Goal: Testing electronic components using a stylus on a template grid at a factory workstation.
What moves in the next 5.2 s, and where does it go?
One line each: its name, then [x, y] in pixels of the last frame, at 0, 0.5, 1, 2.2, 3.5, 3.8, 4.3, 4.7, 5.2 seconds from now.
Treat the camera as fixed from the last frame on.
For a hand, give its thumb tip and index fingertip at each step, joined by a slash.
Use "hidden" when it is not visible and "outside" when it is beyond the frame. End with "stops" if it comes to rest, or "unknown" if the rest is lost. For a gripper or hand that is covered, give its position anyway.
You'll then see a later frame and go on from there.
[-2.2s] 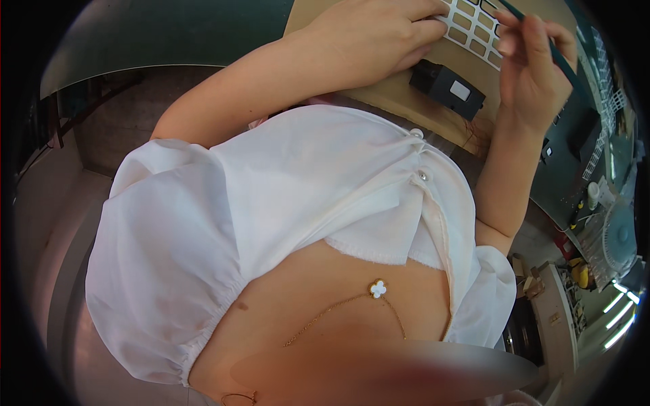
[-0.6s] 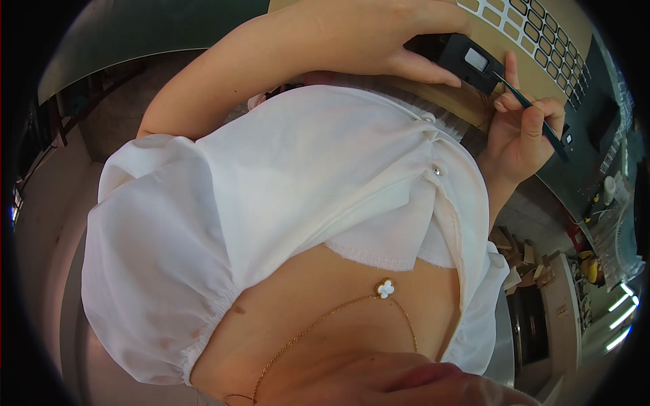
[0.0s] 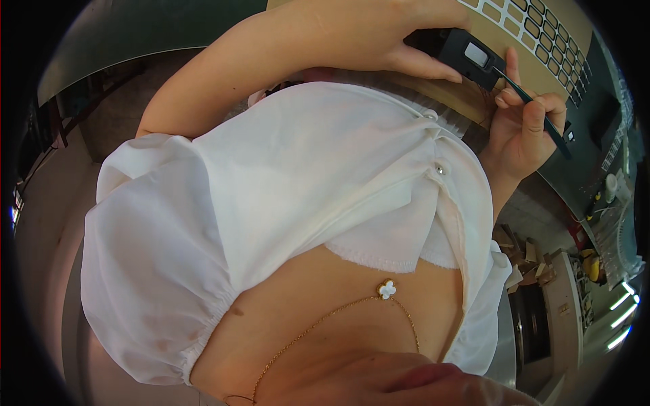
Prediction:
teal tweezers: [534, 110] [534, 109] [535, 109] [534, 107] [519, 89] [590, 193] [590, 191] [590, 190] [565, 21]
black module with red wires: [472, 58] [472, 58] [473, 58] [470, 56] [472, 43] [548, 105] [586, 155] hidden hidden
black module with red wires: hidden hidden hidden hidden hidden [468, 47] [468, 50] [474, 53] [490, 70]
thin black rectangular gasket: [476, 55] [476, 55] [478, 54] [472, 52] [476, 40] [551, 104] [587, 156] hidden hidden
left hand: [425, 45]/[433, 18] [424, 46]/[433, 19] [425, 50]/[433, 22] [425, 62]/[436, 34] [444, 56]/[457, 28] [443, 59]/[464, 29] [417, 56]/[427, 23] [454, 61]/[464, 26] [475, 46]/[462, 4]
right hand: [536, 103]/[542, 108] [536, 102]/[539, 107] [543, 101]/[537, 107] [538, 100]/[536, 108] [545, 92]/[552, 74] [600, 170]/[609, 163] [586, 168]/[599, 165] [597, 168]/[599, 143] outside

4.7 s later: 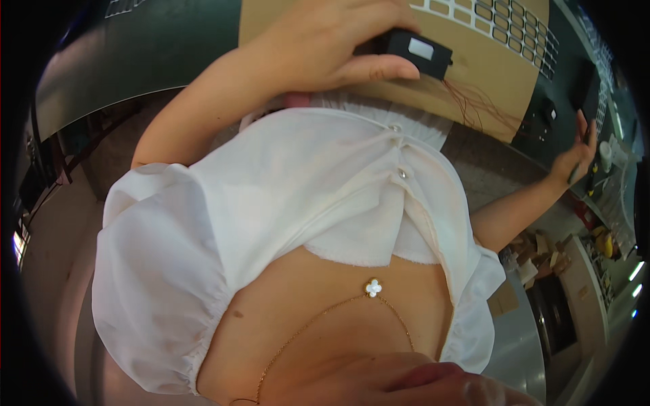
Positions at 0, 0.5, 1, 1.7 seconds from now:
teal tweezers: [579, 162] outside outside outside
black module with red wires: [418, 54] [437, 66] stops
left hand: [404, 66]/[408, 31] [422, 47]/[405, 11] [427, 63]/[391, 27] [425, 54]/[401, 18]
right hand: [581, 137]/[579, 112] outside outside outside

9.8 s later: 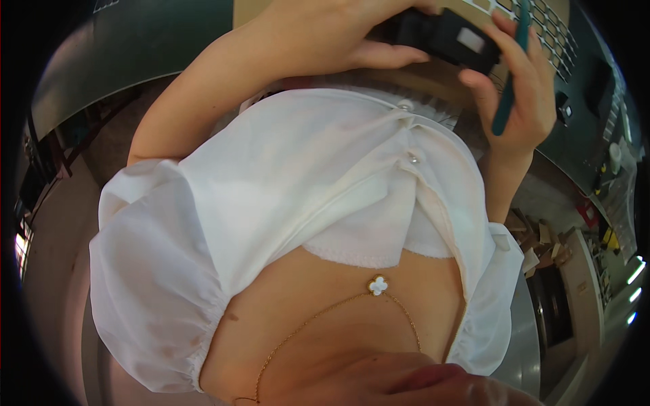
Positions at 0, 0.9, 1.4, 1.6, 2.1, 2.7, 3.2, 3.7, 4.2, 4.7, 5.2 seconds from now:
teal tweezers: [514, 66] [605, 133] outside outside outside [553, 19] [518, 75] [515, 77] [518, 77] hidden hidden
black module with red wires: hidden [430, 37] [444, 46] [444, 46] [444, 46] [444, 46] [433, 33] [429, 37] [434, 39] stops
thin black rectangular gasket: hidden hidden outside outside outside outside [446, 30] [440, 35] [448, 37] hidden hidden
right hand: [493, 58]/[512, 35] [600, 150]/[604, 121] outside outside outside [573, 44]/[566, 21] [533, 88]/[528, 73] [526, 85]/[521, 69] [532, 90]/[526, 71] unknown

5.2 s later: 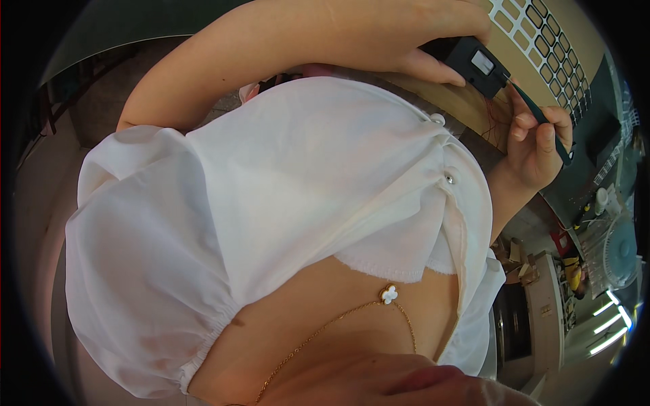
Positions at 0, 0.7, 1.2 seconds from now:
left hand: [454, 75]/[458, 46] [451, 80]/[460, 46] [451, 81]/[492, 61]

